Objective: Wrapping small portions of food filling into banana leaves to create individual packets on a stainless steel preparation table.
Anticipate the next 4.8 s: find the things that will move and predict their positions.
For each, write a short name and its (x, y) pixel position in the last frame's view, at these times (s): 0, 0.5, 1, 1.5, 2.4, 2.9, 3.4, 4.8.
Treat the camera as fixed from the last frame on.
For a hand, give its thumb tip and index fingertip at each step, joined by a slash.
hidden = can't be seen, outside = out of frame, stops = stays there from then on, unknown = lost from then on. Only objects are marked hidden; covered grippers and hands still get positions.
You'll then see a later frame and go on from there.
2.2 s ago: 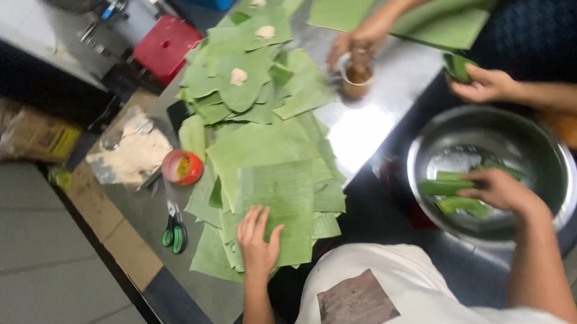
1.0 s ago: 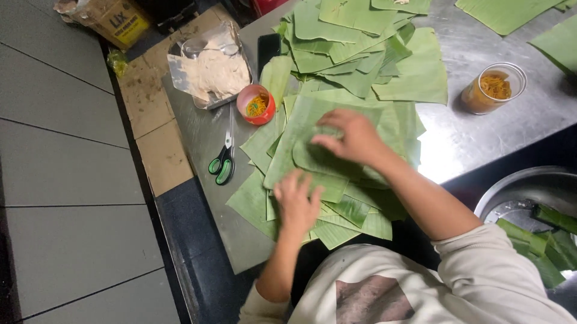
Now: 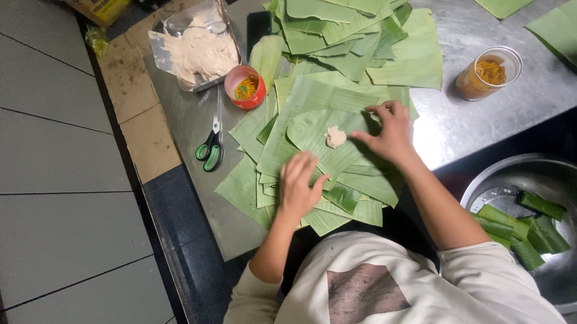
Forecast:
small rounded banana leaf with filling: (332, 140) (335, 141) (330, 137) (331, 164) (330, 169) (313, 181) (314, 181) (309, 174)
left hand: (332, 174)/(318, 159) (328, 171)/(309, 144) (320, 184)/(321, 183) (306, 190)/(306, 185) (309, 177)/(304, 176) (311, 183)/(305, 181) (313, 183)/(306, 182) (312, 174)/(305, 175)
right hand: (353, 137)/(368, 111) (380, 136)/(390, 123) (345, 159)/(347, 164) (333, 205)/(332, 192) (350, 153)/(357, 137) (311, 176)/(308, 152) (314, 178)/(312, 148) (320, 194)/(316, 179)

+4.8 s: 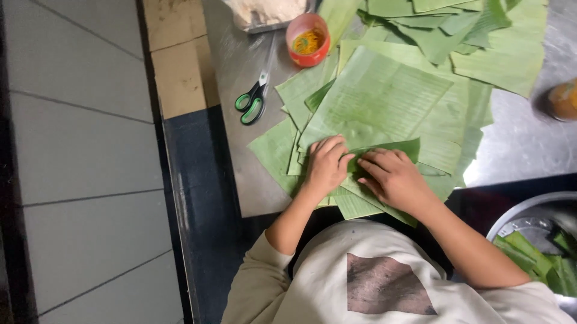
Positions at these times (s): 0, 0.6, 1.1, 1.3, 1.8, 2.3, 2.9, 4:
left hand: (355, 155)/(347, 154) (352, 148)/(353, 139) (353, 158)/(352, 139) (353, 160)/(352, 138) (359, 158)/(351, 140) (367, 177)/(362, 160) (343, 156)/(346, 153) (342, 173)/(345, 157)
right hand: (361, 178)/(361, 162) (351, 180)/(359, 150) (352, 182)/(361, 153) (356, 182)/(363, 155) (361, 181)/(371, 156) (374, 181)/(376, 164) (392, 152)/(394, 148) (360, 179)/(375, 143)

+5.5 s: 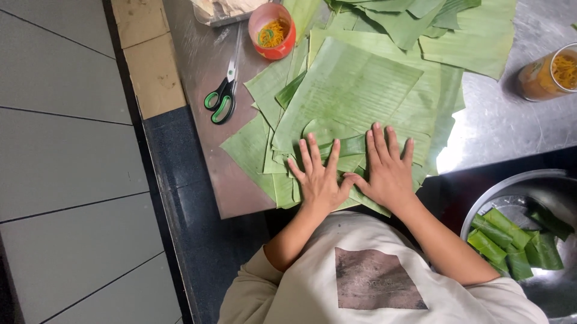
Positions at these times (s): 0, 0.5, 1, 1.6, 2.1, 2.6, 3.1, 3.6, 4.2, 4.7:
small rounded banana leaf with filling: (346, 147) (337, 149) (342, 144) (344, 147) (348, 145) (342, 146) (335, 156) (338, 147) (335, 141) (336, 143)
left hand: (360, 176)/(336, 140) (340, 179)/(307, 147) (330, 182)/(311, 148) (339, 175)/(316, 144) (384, 174)/(360, 133) (354, 178)/(328, 141) (306, 165)/(309, 151) (307, 151)/(311, 148) (305, 146)/(306, 146) (306, 147)/(307, 145)
right hand: (348, 176)/(370, 131) (350, 174)/(368, 132) (313, 190)/(319, 142) (350, 175)/(370, 131) (357, 172)/(370, 132) (351, 173)/(370, 133) (367, 170)/(361, 152) (374, 146)/(370, 145) (370, 140)/(371, 143) (369, 142)/(374, 150)

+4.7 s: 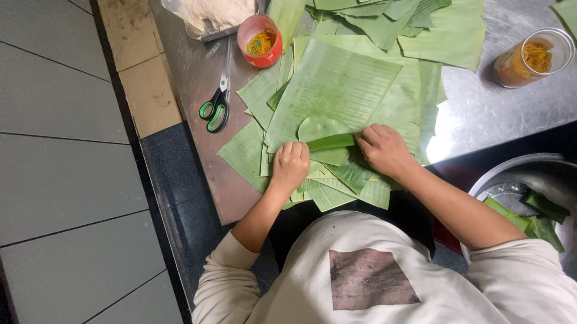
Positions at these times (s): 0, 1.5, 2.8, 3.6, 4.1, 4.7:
large square banana leaf wrapper: (334, 97) (326, 111) (327, 115) (327, 112) (328, 112) (333, 114)
left hand: (301, 147)/(302, 146) (340, 144)/(343, 139) (332, 143)/(334, 132) (329, 131)/(331, 125) (334, 138)/(337, 126) (343, 142)/(348, 128)
right hand: (361, 138)/(366, 145) (345, 154)/(342, 152) (346, 134)/(350, 130) (346, 120)/(350, 128) (349, 119)/(359, 125) (358, 126)/(360, 127)

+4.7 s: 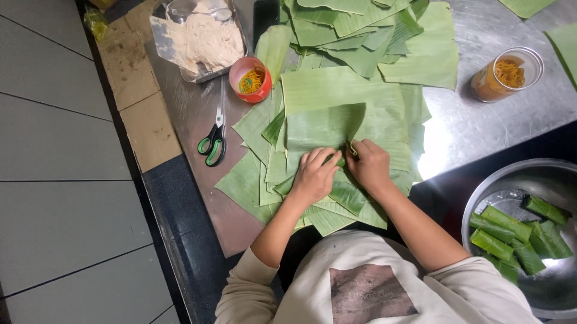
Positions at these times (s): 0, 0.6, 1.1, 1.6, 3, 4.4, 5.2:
large square banana leaf wrapper: (325, 140) (316, 144) (313, 145) (308, 150) (313, 144) (315, 141) (315, 136)
left hand: (338, 166)/(341, 152) (332, 169)/(344, 162) (331, 168)/(339, 163) (321, 195)/(309, 181) (296, 156)/(294, 170) (303, 175)/(314, 164) (294, 148)/(311, 141)
right hand: (350, 149)/(352, 150) (340, 167)/(339, 145) (328, 140)/(324, 112) (337, 175)/(325, 158) (336, 171)/(324, 156) (338, 172)/(320, 165) (329, 138)/(325, 135)

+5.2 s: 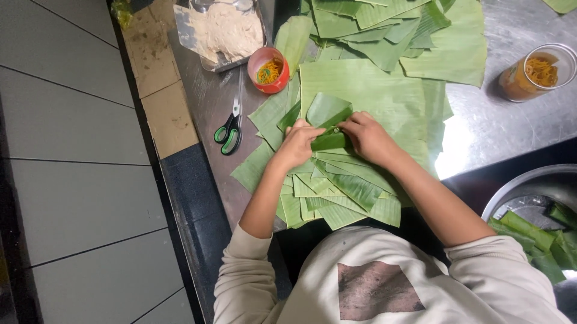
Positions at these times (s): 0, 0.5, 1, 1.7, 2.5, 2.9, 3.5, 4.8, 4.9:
large square banana leaf wrapper: (329, 128) (334, 130) (339, 137) (337, 131) (340, 132) (339, 142) (344, 134) (357, 157) (353, 151)
left hand: (307, 140)/(324, 133) (320, 130)/(318, 125) (325, 154)/(327, 145) (322, 125)/(326, 125) (330, 151)/(338, 132) (327, 151)/(335, 140) (331, 151)/(340, 127) (341, 155)/(347, 155) (344, 155)/(346, 151)
right hand: (343, 130)/(339, 128) (355, 144)/(343, 136) (356, 156)/(352, 144) (358, 127)/(350, 120) (352, 144)/(342, 129) (352, 145)/(343, 138) (353, 141)/(346, 127) (380, 154)/(379, 122) (442, 118)/(451, 101)

